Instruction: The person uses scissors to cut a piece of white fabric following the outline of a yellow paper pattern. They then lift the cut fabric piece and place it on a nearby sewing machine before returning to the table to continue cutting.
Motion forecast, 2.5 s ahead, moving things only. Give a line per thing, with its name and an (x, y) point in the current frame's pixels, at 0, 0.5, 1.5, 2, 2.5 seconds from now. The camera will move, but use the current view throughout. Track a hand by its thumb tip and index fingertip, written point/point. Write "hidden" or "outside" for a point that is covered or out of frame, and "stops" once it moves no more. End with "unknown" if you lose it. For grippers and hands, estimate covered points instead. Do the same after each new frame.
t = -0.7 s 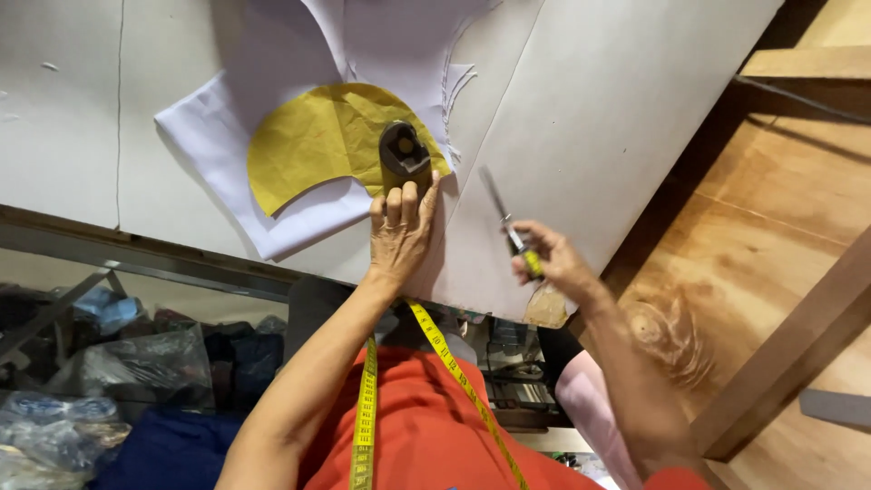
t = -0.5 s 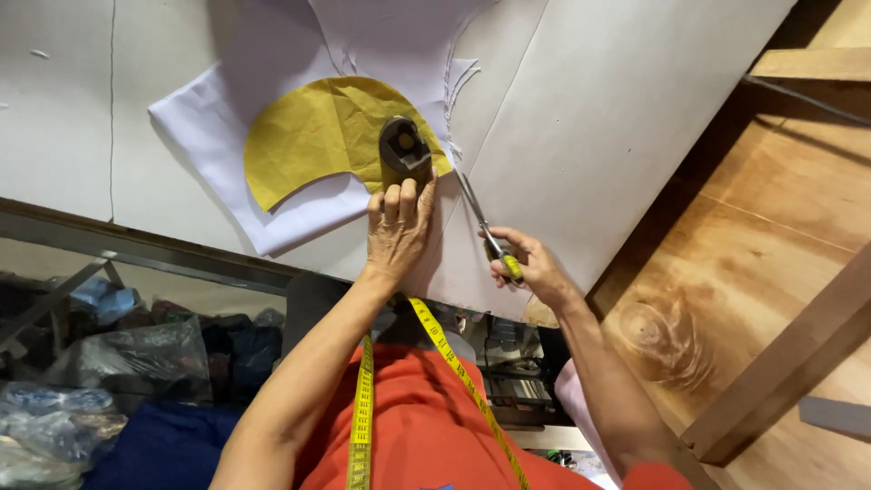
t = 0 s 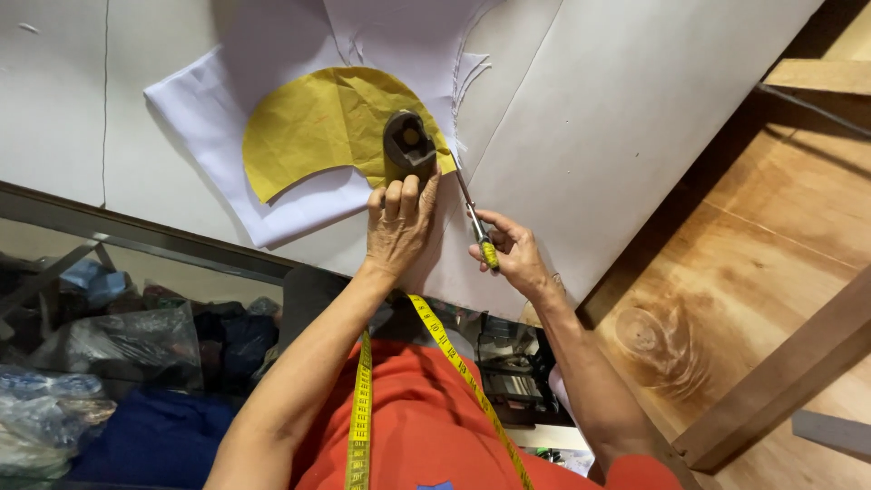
scissors with yellow and black handles: (475, 220) (476, 217) (474, 209) (472, 201) (470, 192)
right hand: (470, 250)/(473, 214) (471, 248)/(474, 212) (468, 242)/(472, 203) (465, 231)/(467, 194) (465, 221)/(465, 186)

